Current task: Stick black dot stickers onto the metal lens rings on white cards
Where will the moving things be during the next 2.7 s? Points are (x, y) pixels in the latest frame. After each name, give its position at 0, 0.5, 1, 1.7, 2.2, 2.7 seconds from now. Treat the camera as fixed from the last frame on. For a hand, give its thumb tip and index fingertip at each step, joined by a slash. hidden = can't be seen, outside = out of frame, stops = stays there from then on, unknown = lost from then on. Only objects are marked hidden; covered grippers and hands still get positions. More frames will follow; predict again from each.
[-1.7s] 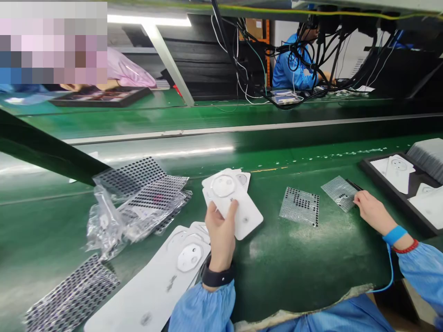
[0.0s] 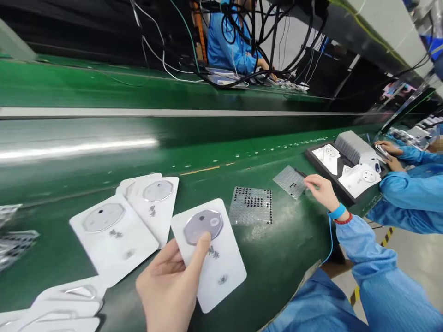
white card with metal lens ring: (209, 254) (208, 250) (225, 254) (234, 270) (234, 268) (228, 277)
left hand: (209, 231)/(197, 226) (205, 229)/(196, 224) (227, 234)/(225, 234) (223, 246)/(233, 252) (220, 248)/(231, 254) (218, 248)/(219, 274)
right hand: (305, 183)/(302, 185) (303, 193)/(302, 196) (280, 207)/(279, 211) (241, 242)/(219, 247) (244, 234)/(230, 223) (237, 240)/(225, 229)

